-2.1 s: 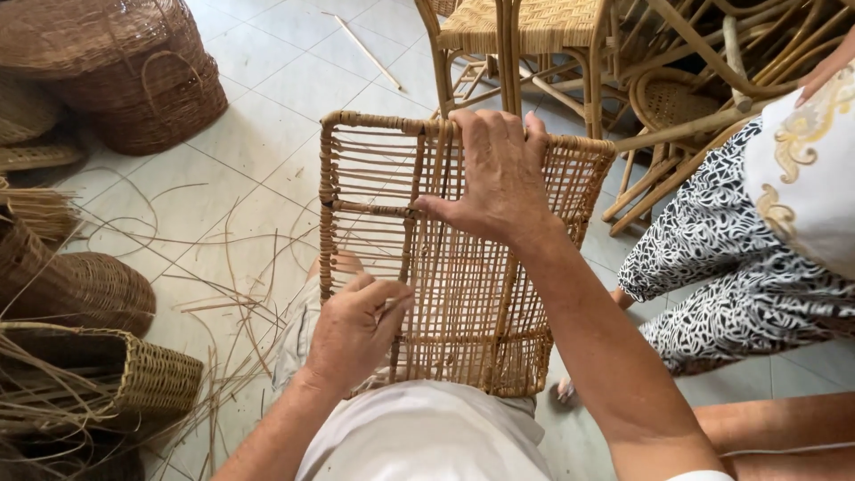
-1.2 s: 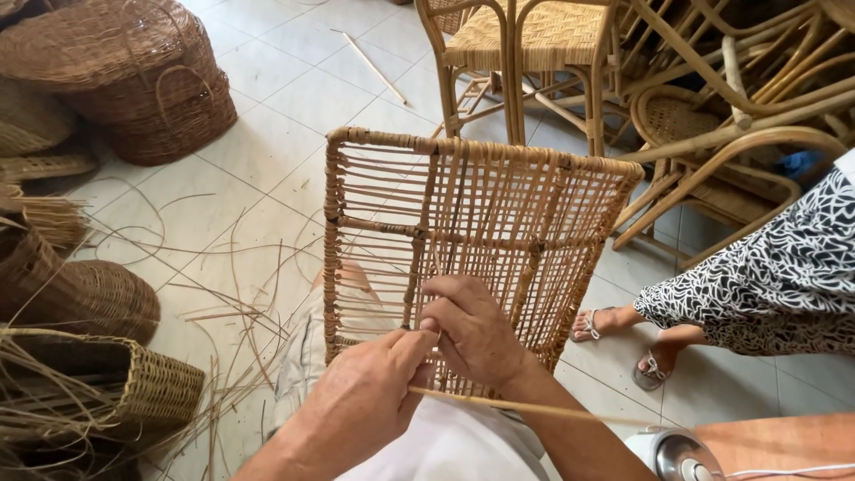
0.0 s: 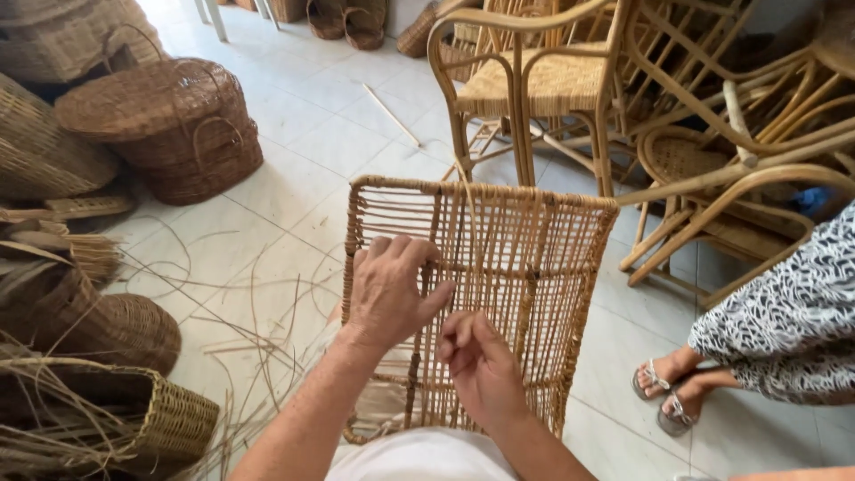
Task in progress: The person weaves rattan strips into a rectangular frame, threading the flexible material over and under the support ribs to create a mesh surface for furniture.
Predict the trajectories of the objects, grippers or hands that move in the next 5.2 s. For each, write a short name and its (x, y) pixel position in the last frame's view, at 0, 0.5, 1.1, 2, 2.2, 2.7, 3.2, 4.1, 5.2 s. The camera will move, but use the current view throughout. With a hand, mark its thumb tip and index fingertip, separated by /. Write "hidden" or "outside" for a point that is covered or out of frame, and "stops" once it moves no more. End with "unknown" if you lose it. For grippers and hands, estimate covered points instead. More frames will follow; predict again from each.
rectangular woven rattan frame: (470, 297) (466, 293) (466, 295) (471, 302) (474, 302) (487, 322) (484, 310) (484, 321) (478, 321)
long thin rattan strip: (470, 220) (454, 286) (454, 194) (405, 193) (374, 197) (425, 219) (448, 155) (456, 143) (466, 111)
left hand: (455, 283)/(435, 262) (436, 287)/(421, 271) (428, 283)/(416, 291) (437, 286)/(430, 275) (436, 287)/(433, 277) (455, 295)/(448, 291) (441, 274)/(435, 278) (443, 241)/(447, 244) (446, 185)/(438, 191)
right hand: (478, 315)/(466, 343) (496, 325)/(486, 353) (482, 322)/(470, 355) (468, 354)/(466, 387) (462, 359)/(460, 392) (471, 268)/(468, 319) (465, 196)/(458, 187) (454, 282)/(454, 175) (448, 280)/(455, 176)

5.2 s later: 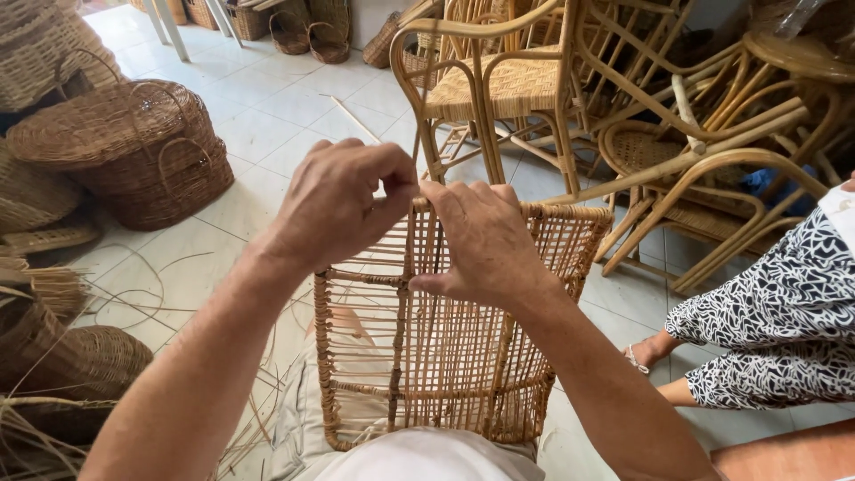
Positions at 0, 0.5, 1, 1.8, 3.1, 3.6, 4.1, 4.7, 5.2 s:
rectangular woven rattan frame: (452, 318) (451, 318) (441, 309) (428, 338) (443, 315) (436, 305) (425, 280) (425, 285) (419, 278)
long thin rattan strip: (421, 120) (461, 88) (451, 78) (401, 394) (343, 195) (390, 184) (329, 160) (291, 165) (326, 174)
left hand: (409, 191)/(402, 197) (422, 175)/(424, 179) (407, 174)/(404, 175) (366, 360)/(375, 379) (388, 318)/(389, 314) (385, 295)/(382, 298) (349, 219)/(346, 224) (347, 241)/(346, 237) (345, 242)/(342, 242)
right hand: (420, 282)/(418, 182) (425, 287)/(428, 171) (621, 266)/(651, 239) (602, 291)/(541, 302) (555, 330)/(503, 319) (506, 292)/(489, 283) (428, 308)/(479, 283) (441, 341)/(419, 309) (431, 358)/(422, 332)

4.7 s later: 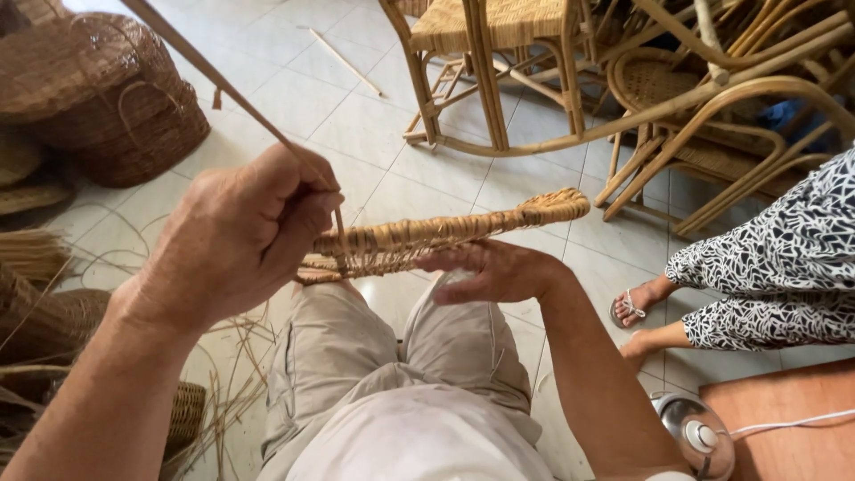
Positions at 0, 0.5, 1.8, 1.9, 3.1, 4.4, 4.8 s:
rectangular woven rattan frame: (421, 243) (413, 238) (422, 308) (424, 307) (352, 286) (398, 289) (399, 286)
long thin rattan strip: (240, 100) (290, 111) (505, 256) (518, 255) (351, 443) (346, 397) (367, 387)
left hand: (324, 196)/(321, 192) (322, 198)/(317, 198) (450, 402)/(435, 399) (445, 402)/(433, 397) (346, 421)/(354, 421) (356, 335)/(363, 328) (361, 326)/(361, 334)
right hand: (441, 302)/(416, 266) (431, 320)/(420, 290) (515, 347)/(471, 345) (497, 358)/(462, 358) (391, 343)/(365, 347) (371, 388)/(384, 324) (364, 368)/(400, 357)

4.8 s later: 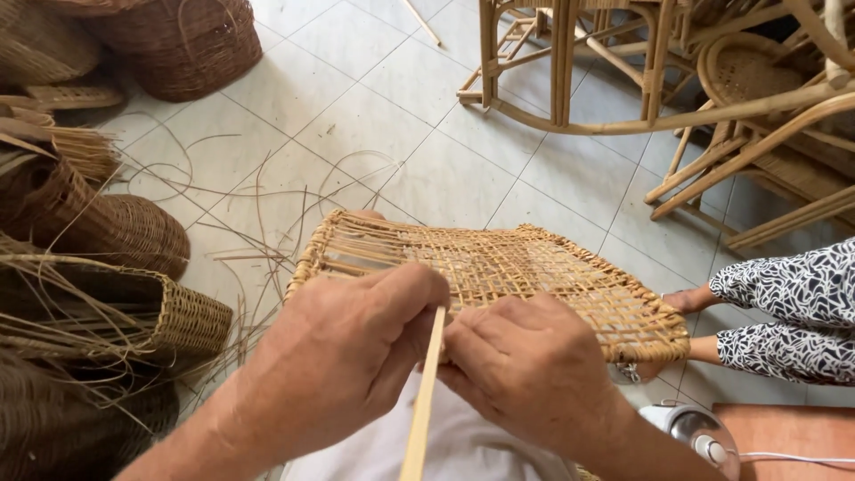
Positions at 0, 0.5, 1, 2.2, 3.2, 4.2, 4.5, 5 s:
rectangular woven rattan frame: (474, 274) (520, 263) (486, 291) (488, 291) (502, 289) (501, 280) (488, 277) (500, 277)
long thin rattan strip: (427, 381) (476, 157) (451, 169) (426, 133) (492, 269) (549, 284) (430, 372) (434, 373)
left hand: (430, 312)/(427, 320) (477, 225)/(459, 237) (455, 235)/(438, 251) (402, 157)/(437, 141) (451, 258)/(467, 243) (483, 296)/(489, 297) (461, 351)/(470, 338) (463, 353)/(482, 332)
right hand: (422, 355)/(459, 348) (451, 316)/(474, 287) (441, 408)/(455, 357) (454, 416)/(466, 359) (473, 410)/(470, 370) (467, 405)/(467, 359) (464, 404)/(469, 362) (469, 408)/(475, 362)

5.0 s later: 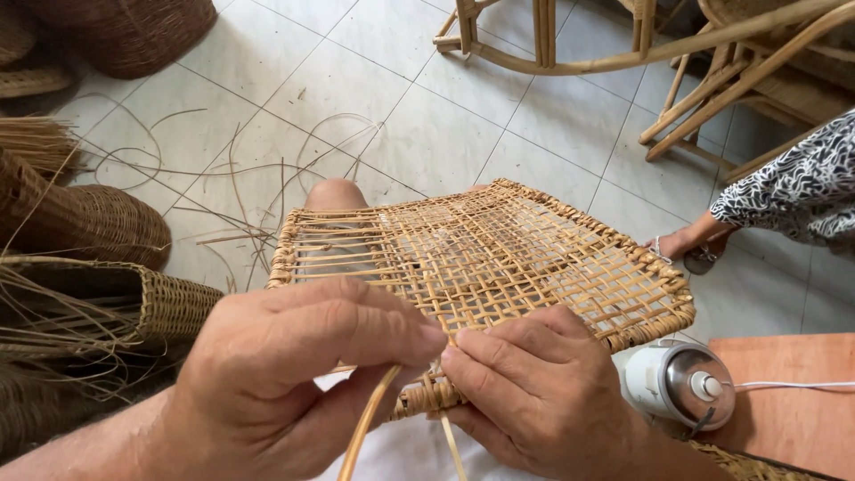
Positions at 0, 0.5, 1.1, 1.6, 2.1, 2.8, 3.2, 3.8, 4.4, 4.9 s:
rectangular woven rattan frame: (468, 261) (467, 264) (469, 266) (469, 263) (509, 246) (414, 214) (419, 217) (434, 250) (443, 264) (432, 280)
long thin rattan strip: (374, 398) (381, 361) (351, 394) (389, 373) (524, 91) outside outside (526, 18) (598, 347) (451, 433)
left hand: (408, 371)/(432, 342) (421, 345)/(435, 332) (398, 381)/(412, 390) (429, 341)/(443, 345) (489, 233)/(494, 225) (490, 97)/(490, 67) (467, 114)/(478, 87) (481, 192)/(479, 178) (465, 380)/(458, 368) (422, 436)/(419, 442)
right hand: (439, 411)/(446, 357) (439, 406)/(445, 352) (445, 412)/(445, 355) (442, 406)/(447, 359) (452, 348)/(467, 314) (447, 200)/(458, 172) (443, 208)/(464, 171) (452, 290)/(492, 252) (458, 417)/(462, 376) (452, 423)/(460, 390)

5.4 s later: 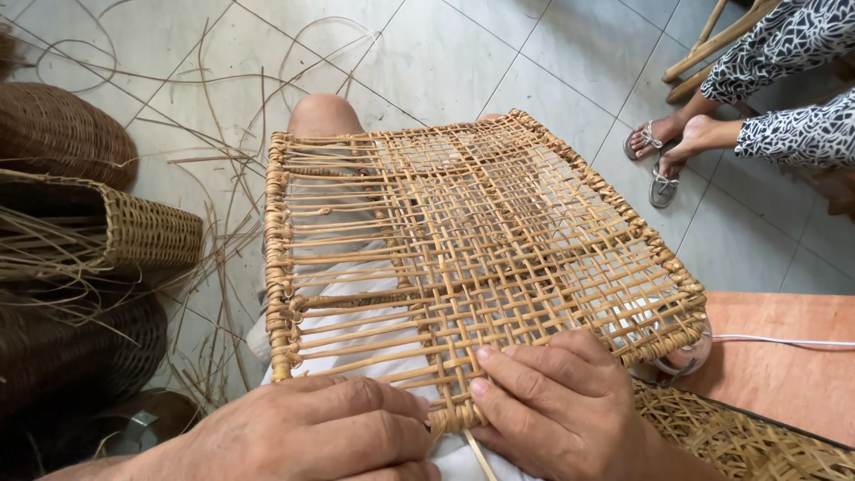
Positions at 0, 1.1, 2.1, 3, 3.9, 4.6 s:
rectangular woven rattan frame: (461, 247) (470, 245) (501, 190) (457, 91) (482, 87) (471, 91)
long thin rattan strip: (478, 457) (424, 467) (533, 266) outside outside outside
left hand: outside/(430, 461) (459, 428)/(468, 434) (544, 299)/(553, 285) outside outside outside
right hand: (463, 428)/(477, 393) (465, 426)/(476, 391) (507, 379)/(518, 333) outside outside outside

